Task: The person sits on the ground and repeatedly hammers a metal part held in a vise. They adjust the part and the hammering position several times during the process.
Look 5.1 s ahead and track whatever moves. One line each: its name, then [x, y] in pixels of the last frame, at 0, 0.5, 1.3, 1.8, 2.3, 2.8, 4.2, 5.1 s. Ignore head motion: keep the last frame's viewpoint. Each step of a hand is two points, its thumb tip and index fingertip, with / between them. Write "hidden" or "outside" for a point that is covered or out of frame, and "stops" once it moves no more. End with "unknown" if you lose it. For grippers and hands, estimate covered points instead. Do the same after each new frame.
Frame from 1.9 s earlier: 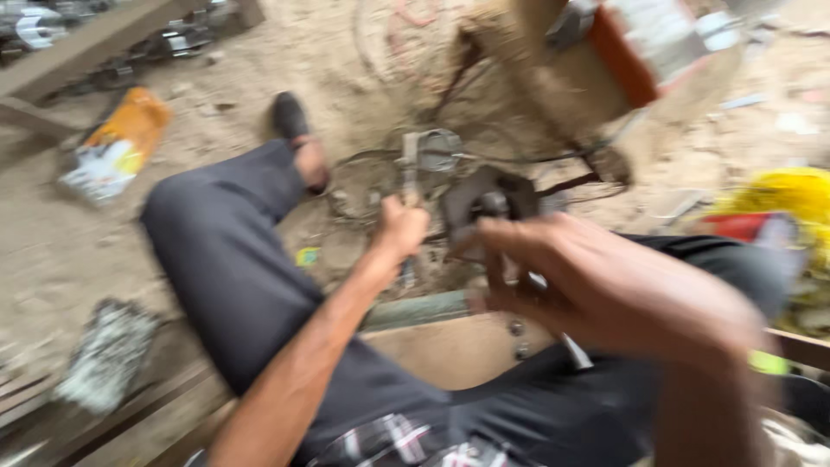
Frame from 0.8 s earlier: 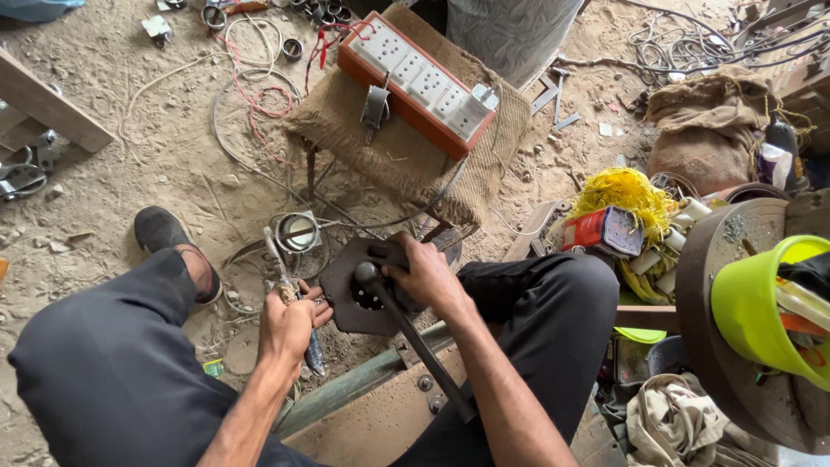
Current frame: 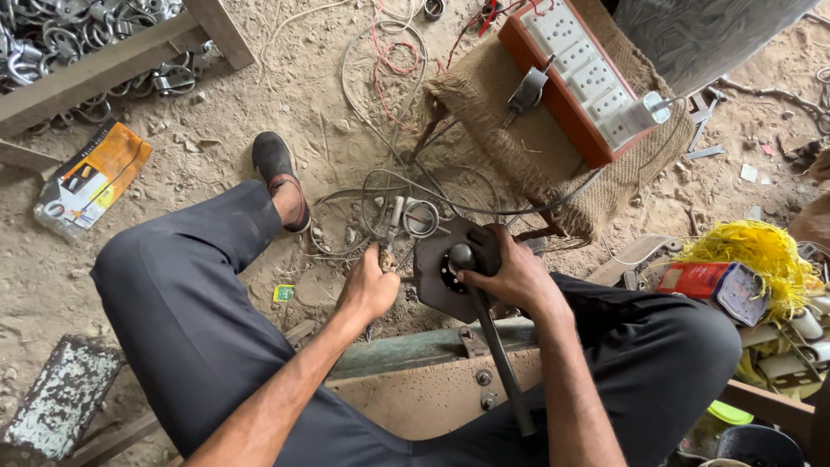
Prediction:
ball-peen hammer: [488, 322] [488, 322] [488, 322] [488, 322] [488, 322] [488, 322] [482, 320] [484, 298]
pliers with wrapped handles: [386, 252] [396, 250] [398, 249] [393, 249] [386, 255] [393, 255] [403, 237] [399, 255]
metal ring clamp: [420, 218] [427, 221] [430, 221] [426, 222] [419, 227] [424, 231] [438, 214] [443, 233]
left hand: [386, 273]/[387, 260] [391, 277]/[381, 248] [393, 279]/[381, 249] [392, 274]/[393, 258] [385, 282]/[383, 265] [388, 290]/[379, 262] [400, 267]/[400, 263] [391, 283]/[387, 257]
right hand: [462, 281]/[491, 227] [463, 279]/[492, 226] [463, 280]/[495, 227] [460, 280]/[495, 232] [491, 271]/[497, 226] [511, 228]/[497, 208] [471, 263]/[504, 241] [488, 300]/[513, 264]

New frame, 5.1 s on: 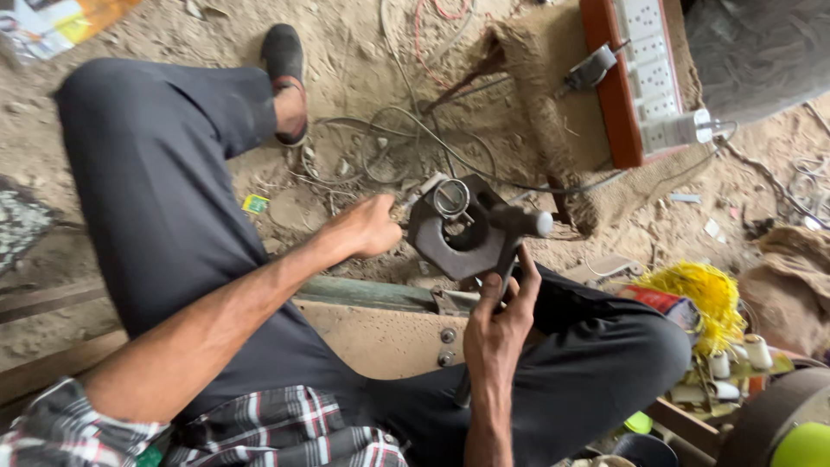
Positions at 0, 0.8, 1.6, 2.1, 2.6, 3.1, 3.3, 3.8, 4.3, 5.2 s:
ball-peen hammer: [504, 266] [505, 234] [477, 229] [465, 224] [443, 233] [449, 235] [471, 238] [478, 237] [471, 218] [479, 228]
pliers with wrapped handles: [399, 208] [405, 212] [410, 207] [408, 205] [405, 198] [406, 186] [411, 185] [405, 184] [388, 182] [387, 174]
metal ring clamp: [451, 197] [456, 199] [454, 201] [452, 197] [436, 191] [441, 180] [447, 179] [440, 178] [425, 172] [425, 163]
left hand: [385, 233]/[385, 206] [391, 234]/[389, 220] [393, 235]/[392, 214] [392, 232]/[391, 205] [398, 221]/[395, 207] [398, 213]/[392, 188] [397, 212]/[392, 186] [394, 210]/[388, 187] [379, 207]/[379, 199] [380, 199]/[378, 184]
right hand: [495, 271]/[528, 243] [489, 240]/[525, 214] [469, 242]/[495, 206] [455, 241]/[479, 203] [444, 251]/[462, 210] [446, 253]/[463, 210] [461, 251]/[488, 221] [469, 252]/[495, 216] [456, 239]/[484, 196] [468, 246]/[496, 208]

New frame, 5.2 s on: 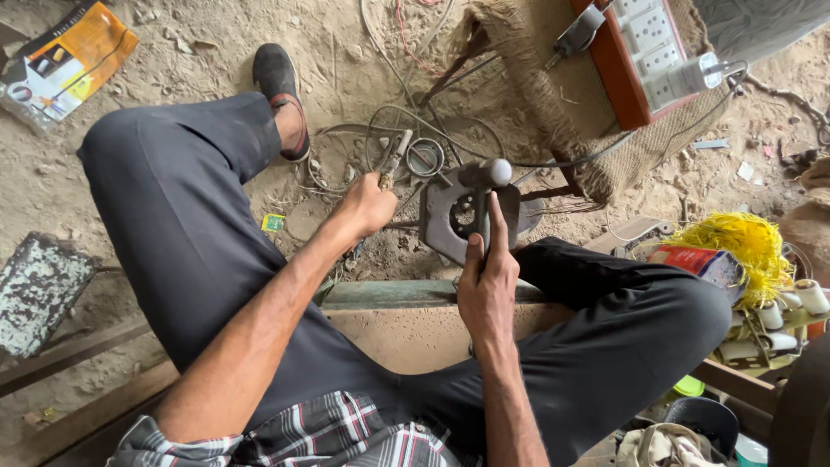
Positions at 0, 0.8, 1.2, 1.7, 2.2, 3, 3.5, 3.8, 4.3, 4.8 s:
ball-peen hammer: [482, 214] [475, 213] [463, 215] [500, 218] [491, 215] [486, 218] [520, 218] [489, 214] [507, 224] [506, 221]
pliers with wrapped handles: [388, 174] [392, 171] [393, 170] [420, 180] [417, 187] [413, 191] [419, 190] [419, 188] [392, 162] [388, 170]
metal ring clamp: [424, 157] [427, 152] [427, 155] [464, 160] [456, 171] [453, 176] [457, 175] [458, 173] [434, 127] [413, 91]
left hand: [384, 200]/[381, 185] [388, 197]/[377, 176] [389, 195]/[385, 180] [393, 177]/[406, 167] [389, 183]/[402, 165] [379, 194]/[389, 184] [393, 190]/[399, 180] [400, 186]/[400, 185] [390, 190]/[390, 178] [389, 207]/[401, 172]
right hand: [475, 233]/[498, 191] [464, 234]/[496, 194] [456, 236]/[477, 202] [487, 228]/[527, 193] [481, 232]/[507, 190] [480, 244]/[497, 193] [510, 247]/[543, 196] [484, 235]/[505, 183] [503, 236]/[521, 199] [502, 237]/[521, 200]

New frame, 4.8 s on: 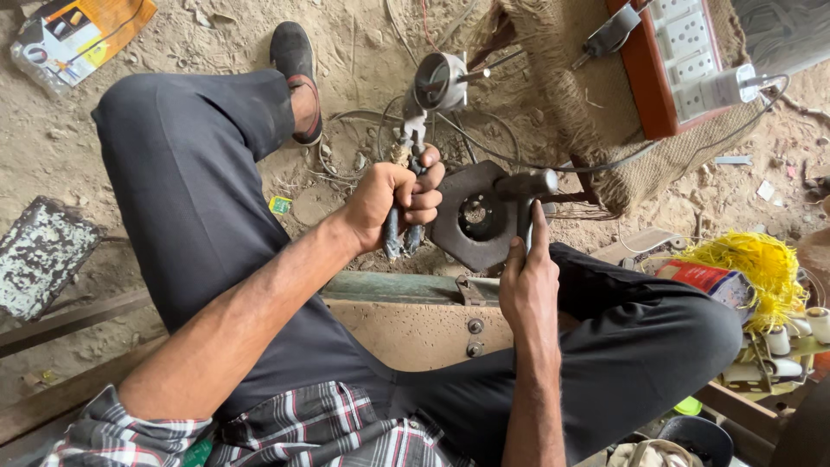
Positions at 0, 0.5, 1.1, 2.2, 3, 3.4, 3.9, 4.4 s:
ball-peen hammer: [524, 223] [522, 219] [523, 218] [544, 216] [537, 215] [536, 213] [534, 214] [559, 217]
pliers with wrapped handles: [409, 162] [413, 146] [440, 180] [433, 174] [421, 171] [420, 161] [432, 176] [438, 180]
metal ring clamp: [441, 82] [462, 113] [485, 173] [474, 166] [474, 106] [470, 141] [479, 165] [479, 173]
left hand: [406, 200]/[421, 165] [407, 181]/[414, 167] [419, 169]/[423, 167] [411, 178]/[415, 174] [410, 203]/[433, 178] [407, 190]/[412, 171] [407, 178]/[416, 171] [412, 185]/[424, 171]
right hand: [518, 239]/[541, 203] [517, 236]/[542, 199] [516, 236]/[542, 193] [533, 234]/[565, 190] [527, 234]/[557, 191] [525, 235]/[555, 191] [524, 232]/[556, 189] [547, 234]/[588, 193]

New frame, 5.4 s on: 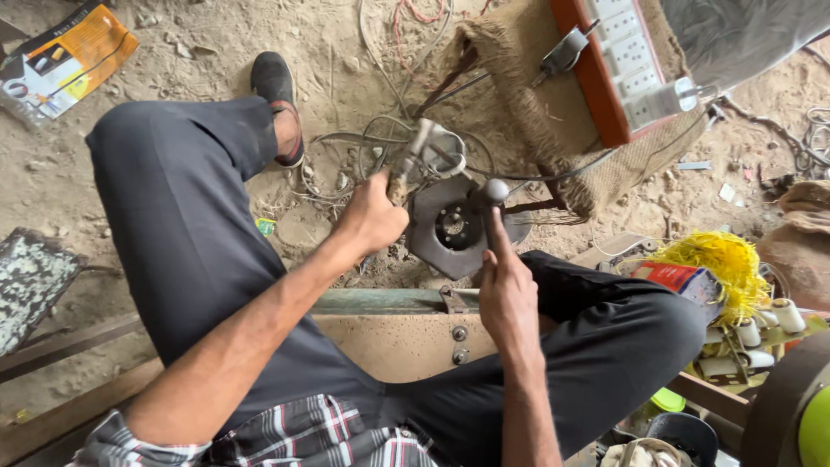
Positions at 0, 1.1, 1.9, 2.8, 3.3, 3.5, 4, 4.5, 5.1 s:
ball-peen hammer: [492, 230] [496, 230] [494, 231] [462, 230] [456, 232] [456, 230] [455, 228] [457, 228] [487, 224]
pliers with wrapped handles: [401, 180] [395, 188] [399, 196] [394, 213] stops
metal ring clamp: [444, 154] [436, 143] [440, 155] [428, 177] [427, 175] [428, 174] [428, 173] [428, 174] [437, 150]
left hand: [397, 207]/[399, 193] [405, 222]/[406, 209] [405, 230]/[406, 216] [398, 244]/[395, 227] [397, 241]/[383, 218] [398, 242]/[386, 216] [399, 243]/[379, 212] [399, 240]/[396, 223] [404, 231]/[413, 213]
right hand: [492, 251]/[502, 201] [485, 253]/[513, 209] [482, 253]/[507, 213] [456, 253]/[470, 207] [451, 251]/[464, 206] [452, 252]/[463, 206] [453, 250]/[460, 206] [454, 245]/[461, 200] [482, 244]/[499, 203]

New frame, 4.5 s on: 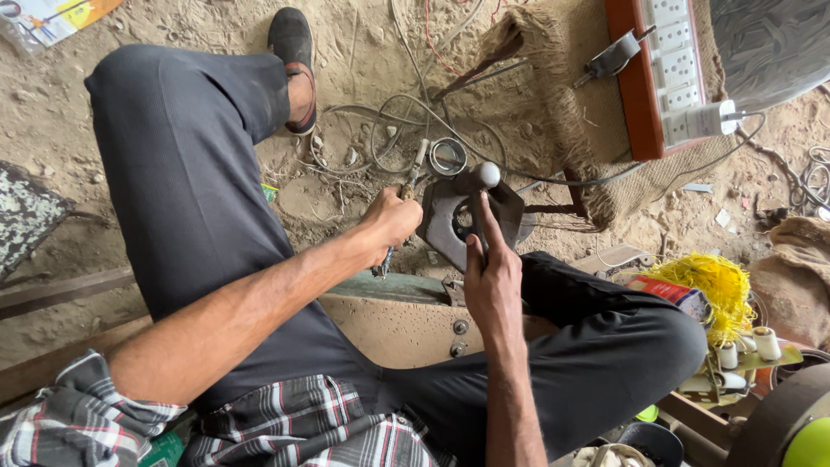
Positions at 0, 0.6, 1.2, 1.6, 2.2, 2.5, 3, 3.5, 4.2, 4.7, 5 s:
ball-peen hammer: [479, 217] [508, 216] [513, 219] [506, 215] [484, 213] [491, 215] [493, 204] [501, 204] stops
pliers with wrapped handles: [407, 188] [419, 189] [414, 177] [412, 178] [417, 180] [413, 181] [417, 179] [417, 174] [413, 185] [418, 178] [414, 178]
metal ring clamp: [447, 156] [467, 132] [456, 142] [455, 145] [460, 147] [456, 149] [457, 151] [462, 148] [452, 144] [461, 132] [456, 136]
left hand: [410, 221]/[406, 202] [422, 213]/[433, 196] [418, 211]/[413, 196] [415, 209]/[416, 207] [417, 213]/[409, 202] [413, 212]/[401, 190] [415, 216]/[409, 194] [411, 214]/[401, 181] [419, 210]/[416, 197] [421, 200]/[431, 188] [418, 209]/[415, 201]
right hand: [472, 234]/[488, 188] [500, 236]/[523, 196] [506, 236]/[530, 195] [499, 233]/[524, 189] [478, 236]/[498, 189] [485, 233]/[506, 189] [490, 224]/[509, 181] [494, 224]/[517, 180] stops

